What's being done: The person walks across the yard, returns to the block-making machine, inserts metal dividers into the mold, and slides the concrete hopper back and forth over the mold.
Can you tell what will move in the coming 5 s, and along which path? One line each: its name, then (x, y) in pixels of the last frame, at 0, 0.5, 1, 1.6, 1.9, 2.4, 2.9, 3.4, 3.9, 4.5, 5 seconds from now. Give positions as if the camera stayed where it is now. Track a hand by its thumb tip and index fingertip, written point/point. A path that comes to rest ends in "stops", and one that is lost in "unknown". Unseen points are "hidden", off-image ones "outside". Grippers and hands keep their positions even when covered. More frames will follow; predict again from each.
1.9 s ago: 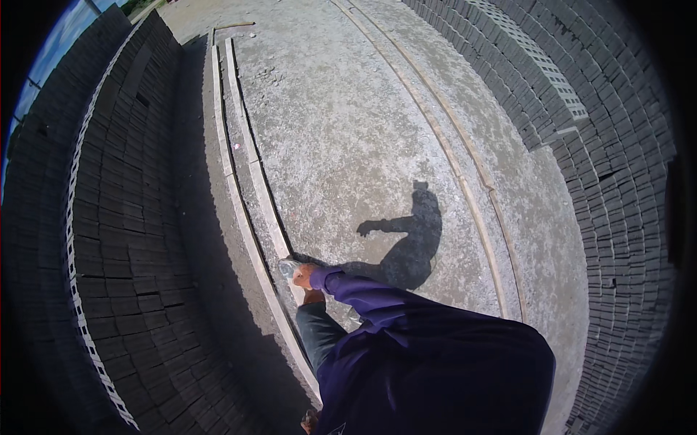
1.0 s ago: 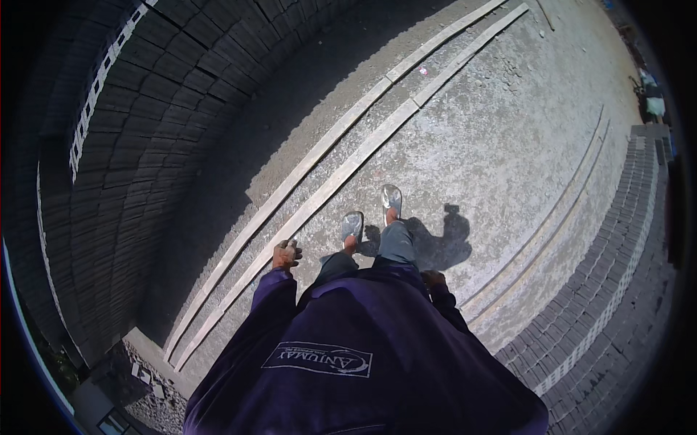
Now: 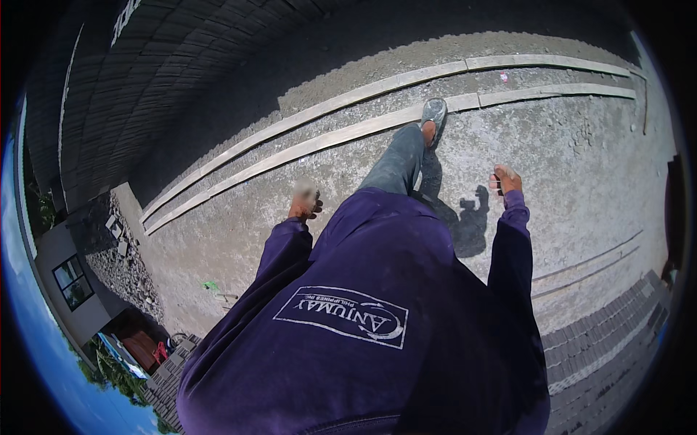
left hand: (317, 191)/(317, 193) (310, 133)/(311, 137) (298, 179)/(301, 182) (356, 75)/(359, 80) (404, 63)/(404, 69) (483, 89)/(480, 95) (496, 78)/(488, 83) (514, 83)/(507, 87) (565, 63)/(562, 67) (601, 87)/(597, 92) (596, 109)/(593, 113)
right hand: (500, 172)/(499, 171) (511, 287)/(508, 289) (522, 163)/(521, 164) (518, 234)/(517, 236) (498, 229)/(498, 229) (585, 202)/(582, 204) (564, 229)/(560, 231) (604, 133)/(600, 133) (610, 195)/(607, 200) (626, 186)/(621, 189) (634, 176)/(631, 178)

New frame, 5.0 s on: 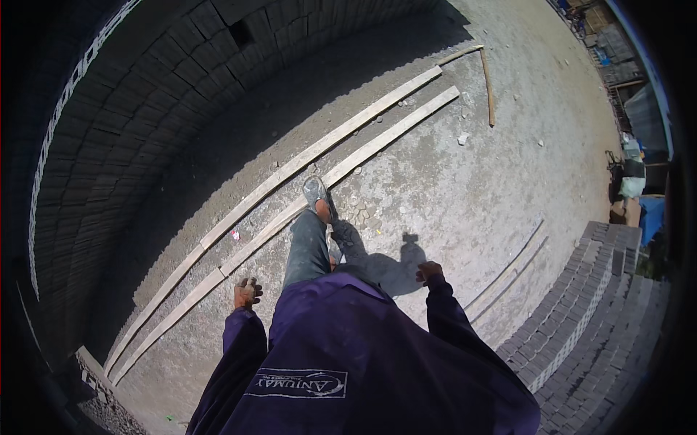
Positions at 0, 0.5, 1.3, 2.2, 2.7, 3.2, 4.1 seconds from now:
left hand: (252, 279)/(255, 281) (264, 218)/(267, 221) (352, 138)/(351, 144) (400, 153)/(398, 160) (371, 205)/(368, 211) (324, 299)/(328, 296) (275, 354)/(279, 348)
right hand: (417, 266)/(416, 268) (420, 214)/(420, 220) (503, 177)/(502, 181) (495, 145)/(495, 150) (464, 170)/(464, 173) (406, 139)/(407, 140) (307, 217)/(313, 213)

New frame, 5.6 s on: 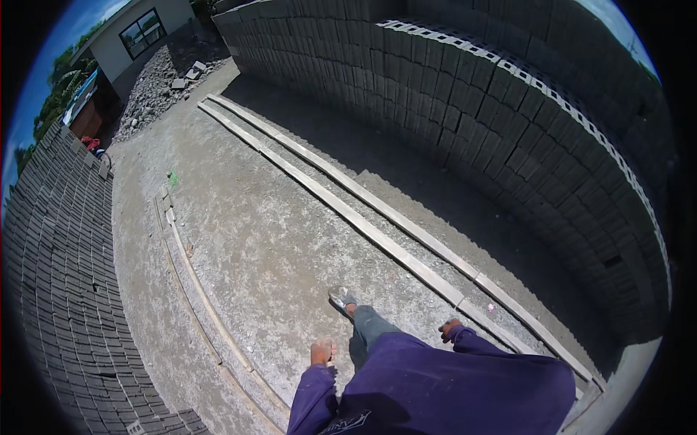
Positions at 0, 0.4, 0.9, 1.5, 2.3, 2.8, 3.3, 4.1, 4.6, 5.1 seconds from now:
left hand: (329, 340)/(332, 340) (265, 334)/(271, 335) (228, 285)/(230, 288) (176, 192)/(180, 194) (159, 141)/(161, 144) (158, 127)/(159, 130) (153, 125)/(153, 126) (175, 86)/(176, 89) (197, 67)/(198, 68) (201, 58)/(202, 59)
right hand: (439, 333)/(441, 332) (338, 242)/(342, 245) (264, 208)/(269, 209) (222, 146)/(226, 148) (204, 120)/(206, 122) (190, 111)/(192, 112) (181, 96)/(183, 97) (195, 77)/(194, 79) (204, 66)/(205, 68) (214, 54)/(215, 55)

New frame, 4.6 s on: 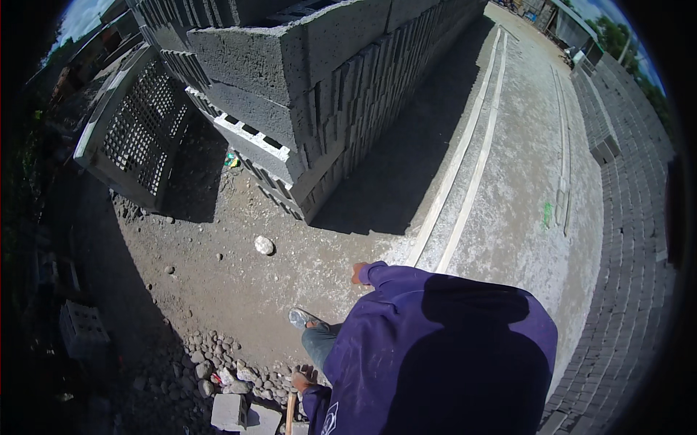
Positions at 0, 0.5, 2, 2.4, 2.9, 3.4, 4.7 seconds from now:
left hand: (296, 369)/(297, 365) (228, 378)/(232, 375) (145, 337)/(150, 336) (143, 363)/(146, 361) (148, 339)/(148, 336) (136, 329)/(141, 331) (40, 254)/(43, 253)
right hand: (354, 280)/(358, 276) (289, 252)/(294, 249) (136, 240)/(140, 242) (121, 257)/(124, 254) (107, 257)/(109, 257) (103, 265)/(107, 260) (50, 247)/(50, 254)

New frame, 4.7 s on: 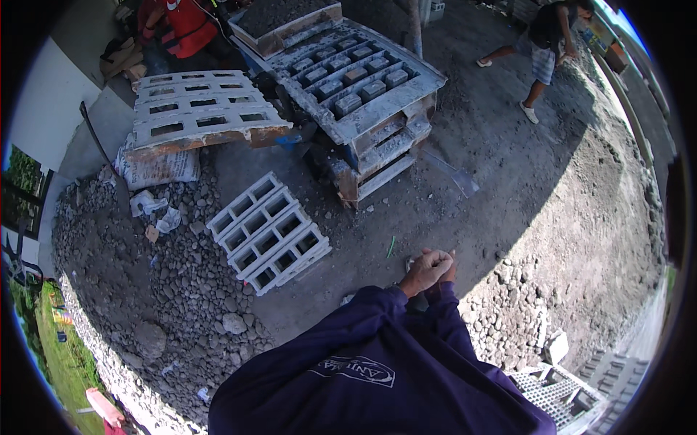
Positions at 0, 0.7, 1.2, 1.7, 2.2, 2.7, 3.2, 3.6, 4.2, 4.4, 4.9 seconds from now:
bunch of slotted metal divider plates: hidden (286, 254) (285, 259) (303, 244) (526, 158) (453, 83) (492, 78) (449, 84) (433, 91) (431, 75) (385, 33)
left hand: (444, 255)/(445, 259) (365, 359)/(371, 361) (395, 359)/(402, 359) (351, 331)/(356, 331) (344, 293)/(345, 297) (375, 250)/(372, 260) (392, 214)/(391, 221) (402, 132)/(401, 136) (472, 117)/(478, 126) (479, 106)/(483, 122) (419, 112)/(417, 119)
right hand: (456, 255)/(440, 257) (329, 250)/(328, 246) (319, 252)/(316, 249) (350, 239)/(347, 232) (538, 164)/(537, 168) (448, 104)/(449, 107) (501, 104)/(495, 103) (488, 126)/(480, 125) (479, 114)/(478, 113) (447, 84)/(449, 92) (407, 50)/(408, 58)

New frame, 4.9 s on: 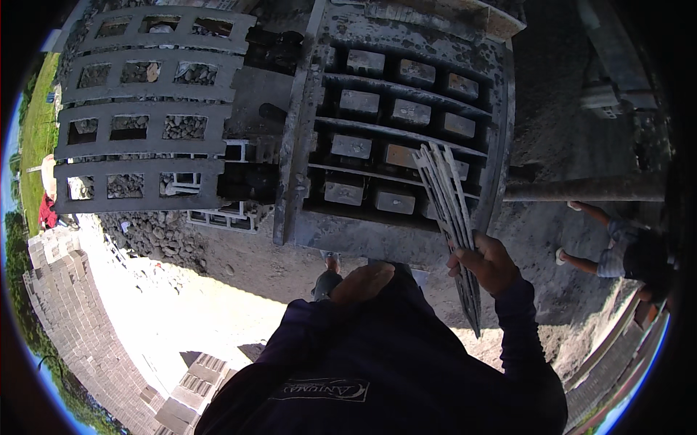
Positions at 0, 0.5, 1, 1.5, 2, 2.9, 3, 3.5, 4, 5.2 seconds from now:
bunch of slotted metal divider plates: (454, 231) (415, 68) (405, 135) (392, 200) hidden hidden hidden hidden hidden hidden
metal hopper box of concrete mix: (457, 11) (457, 11) (457, 11) (457, 11) (457, 11) hidden hidden hidden (445, 7) (451, 191)
left hand: (391, 279)/(389, 271) (298, 296)/(303, 295) (291, 304)/(297, 303) (270, 299)/(274, 297) (271, 310)/(278, 304) (404, 143)/(404, 129) (446, 79)/(444, 59) (457, 13)/(423, 15) (452, 45)/(426, 22) (386, 239)/(402, 236)
right hand: (463, 247)/(456, 243) (414, 72)/(414, 62) (409, 151)/(400, 135) (373, 222)/(380, 203) (343, 243)/(358, 218) (481, 231)/(482, 237) (480, 234)/(480, 243) (475, 240)/(478, 253) (475, 229)/(481, 237) (567, 296)/(565, 290)

